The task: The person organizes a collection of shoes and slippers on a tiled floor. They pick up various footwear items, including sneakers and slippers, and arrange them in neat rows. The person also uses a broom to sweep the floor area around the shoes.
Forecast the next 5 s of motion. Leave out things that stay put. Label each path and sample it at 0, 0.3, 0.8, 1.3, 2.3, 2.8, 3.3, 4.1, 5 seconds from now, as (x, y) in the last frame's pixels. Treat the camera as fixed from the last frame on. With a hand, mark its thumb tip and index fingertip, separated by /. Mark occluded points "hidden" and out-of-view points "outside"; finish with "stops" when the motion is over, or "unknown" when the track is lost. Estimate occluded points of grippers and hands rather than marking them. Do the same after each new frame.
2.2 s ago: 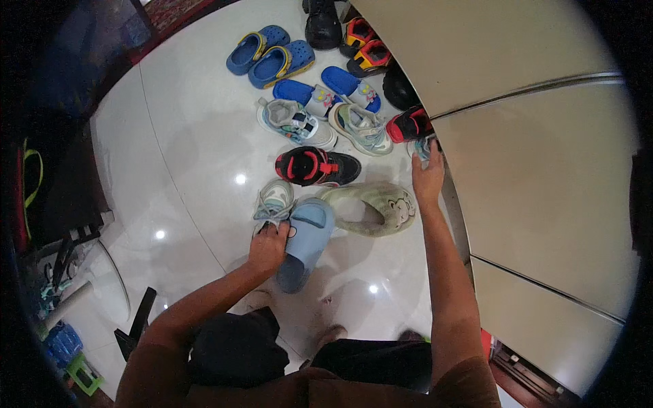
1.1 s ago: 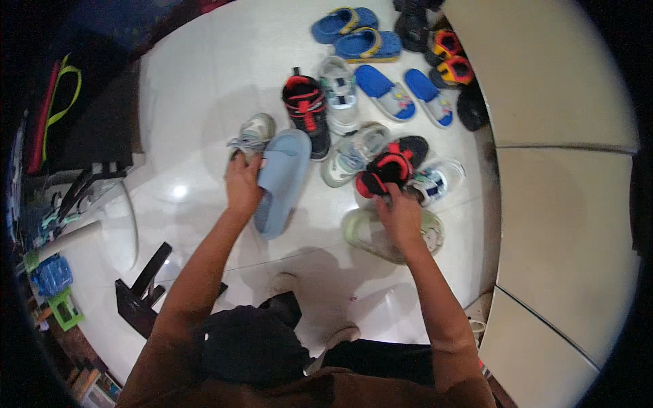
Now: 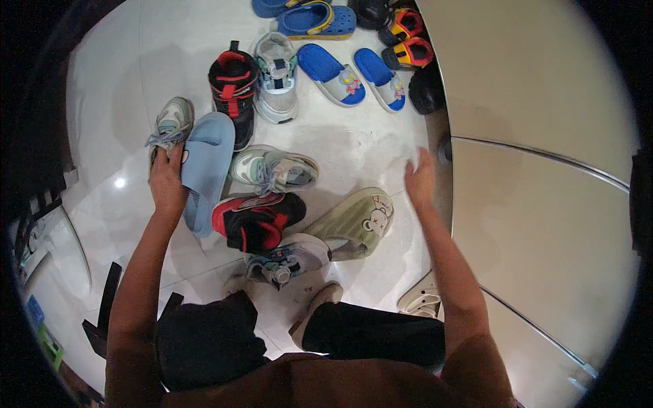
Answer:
light blue slipper: (207, 171) (193, 174) (184, 169) (168, 165) (438, 266) (432, 260) (412, 266) (435, 255) (428, 250)
light blue slipper: (446, 149) (431, 139) (407, 175) (406, 170) (416, 272) (413, 281) (398, 288) (411, 276) (411, 275)
grey-green laced sneaker: (171, 126) (164, 129) (163, 129) (164, 134) (165, 145) stops
left hand: (179, 165)/(181, 141) (168, 169)/(169, 149) (166, 166)/(170, 144) (163, 177)/(154, 138) (387, 238)/(405, 199) (359, 212)/(378, 181) (342, 174)/(354, 149) (330, 188)/(340, 168) (336, 189)/(347, 169)
right hand: (409, 163)/(420, 148) (420, 154)/(425, 158) (391, 215)/(395, 208) (384, 174)/(383, 185) (405, 270)/(401, 275) (421, 266)/(417, 272) (393, 280)/(388, 286) (429, 254)/(433, 259) (416, 300)/(417, 302)

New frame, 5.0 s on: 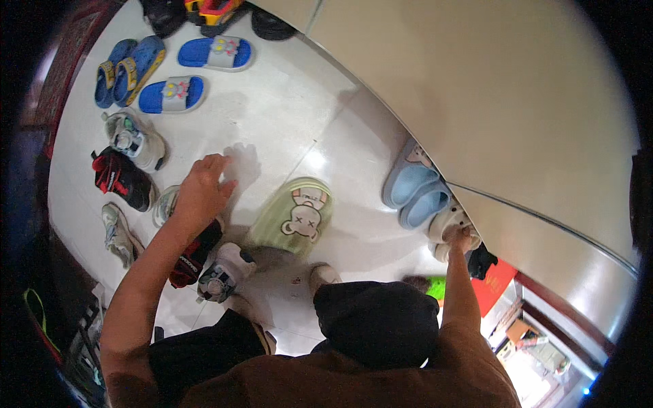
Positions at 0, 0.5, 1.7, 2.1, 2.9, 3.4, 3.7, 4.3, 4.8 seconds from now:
grey-green laced sneaker: (166, 205) (166, 205) (166, 205) (173, 212) (207, 168) (205, 174) stops
black leather boot: (272, 24) (272, 24) (272, 24) (272, 24) (272, 24) (272, 24) (266, 17) (272, 25) (233, 79)
left hand: (229, 185)/(227, 160) (225, 183)/(220, 158) (169, 226)/(155, 210) (116, 238)/(105, 240) (141, 239)/(135, 245) (147, 243)/(133, 240) (146, 244)/(134, 240) (151, 246)/(138, 237) (150, 242)/(136, 233)
right hand: (460, 225)/(465, 226) (398, 185)/(405, 165) (183, 127)/(175, 97) (200, 193)/(187, 182) (219, 186)/(221, 176) (328, 112)/(326, 95) (275, 38)/(306, 15) (276, 35)/(305, 16) (249, 115)/(265, 87)

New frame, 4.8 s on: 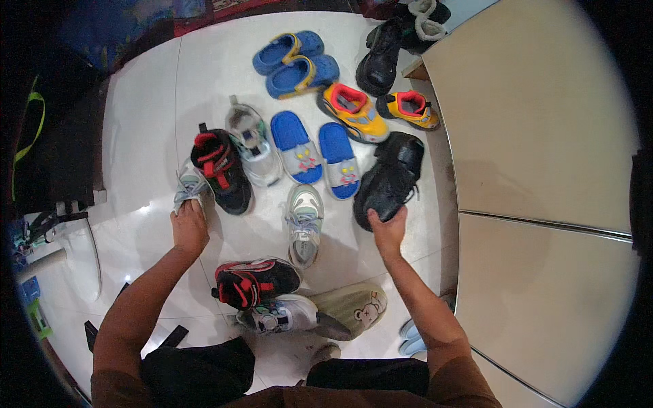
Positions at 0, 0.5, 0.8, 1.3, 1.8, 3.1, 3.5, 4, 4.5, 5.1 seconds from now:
black leather boot: (389, 180) (359, 176) (338, 162) stops
yellow school-bus shoe: (408, 108) (408, 108) (408, 108) (408, 108) (412, 122) (207, 249) (212, 235) (222, 232) (227, 233) (227, 233)
left hand: (198, 222)/(193, 203) (198, 220)/(193, 203) (197, 219)/(194, 202) (196, 221)/(194, 204) (201, 225)/(196, 202) (202, 214)/(201, 201) (208, 213)/(197, 195) (202, 218)/(198, 200) (196, 213)/(192, 199) (180, 210)/(174, 198)
right hand: (372, 211)/(395, 200) (339, 214)/(363, 202) (324, 200)/(353, 184) (396, 141)/(413, 117) (411, 134)/(420, 133) (239, 280)/(224, 266) (235, 262)/(227, 249) (233, 260)/(228, 248) (422, 324)/(421, 314) outside

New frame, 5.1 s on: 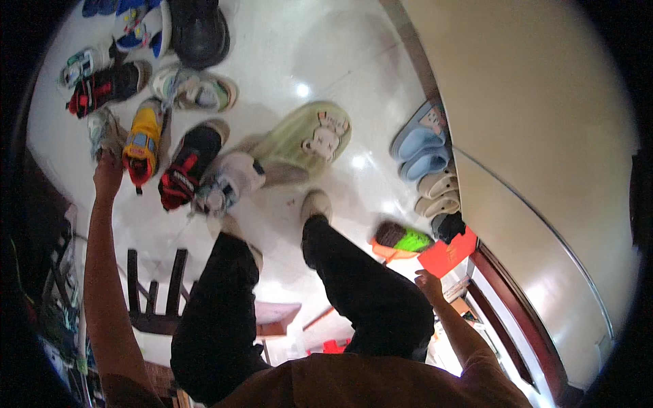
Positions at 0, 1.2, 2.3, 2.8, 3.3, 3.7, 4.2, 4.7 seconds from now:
orange broom with red handle: (393, 255) (393, 255) (384, 302) (405, 347) (370, 386) (417, 359) (417, 286) (411, 281)
left hand: (120, 159)/(111, 155) (289, 346)/(287, 333) (304, 343)/(305, 332) (378, 356)/(367, 335) (354, 329)/(355, 321) (389, 322)/(370, 288) (272, 367)/(259, 359) (274, 362)/(265, 353)
right hand: (415, 280)/(417, 274) (362, 290)/(368, 281) (371, 297)/(374, 292) (397, 344)/(400, 322) outside/(393, 400) (393, 395)/(391, 393) (376, 338)/(378, 339) (360, 346)/(362, 345)

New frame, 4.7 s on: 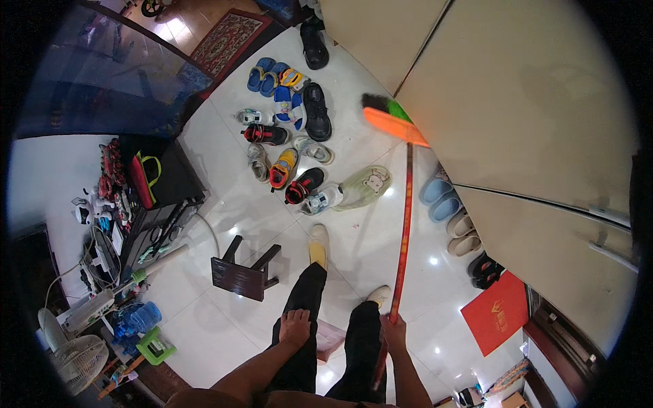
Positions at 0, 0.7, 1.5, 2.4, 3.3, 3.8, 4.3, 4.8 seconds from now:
orange broom with red handle: (406, 230) (356, 190) (325, 181) (328, 190) (309, 218) (353, 181) (343, 202) (299, 223)
left hand: (310, 323)/(307, 312) (293, 314)/(287, 297) (301, 315)/(299, 306) (307, 320)/(304, 313) (308, 321)/(301, 314) (300, 316)/(297, 307) (303, 316)/(298, 304) (275, 308)/(248, 286)
right hand: (381, 317)/(383, 318) (329, 208)/(329, 214) (300, 226)/(298, 233) (302, 232)/(299, 240) (269, 254)/(266, 266) (342, 181)/(337, 187) (322, 203)/(317, 212) (263, 244)/(265, 258)

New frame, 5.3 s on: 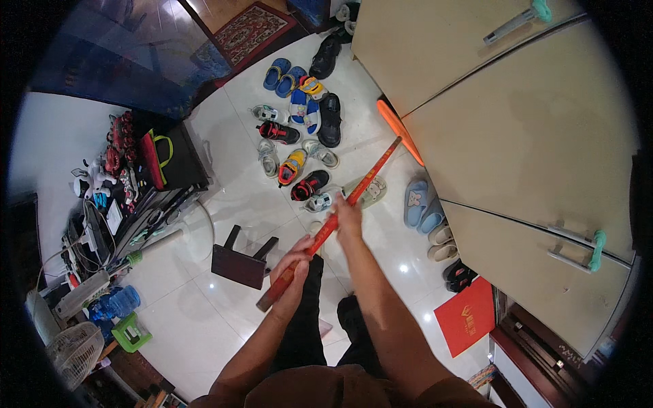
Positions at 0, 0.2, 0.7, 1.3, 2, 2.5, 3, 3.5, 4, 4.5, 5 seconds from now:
orange broom with red handle: (345, 206) (336, 193) (298, 195) (321, 165) (342, 206) (23, 223) (40, 213) (106, 169) (122, 173) (142, 184) (142, 175)
left hand: (309, 263)/(311, 259) (290, 240)/(291, 241) (224, 293)/(222, 295) (281, 196)/(284, 201) (324, 260)/(323, 257) unknown
right hand: (341, 191)/(342, 200) (336, 176)/(336, 178) (291, 198)/(294, 200) (322, 153)/(323, 156) (338, 188)/(340, 193) (238, 250)/(236, 242) (320, 220)/(321, 217) (371, 190)/(369, 188) (382, 200)/(381, 197) (380, 221)/(381, 218) (402, 223)/(402, 217)

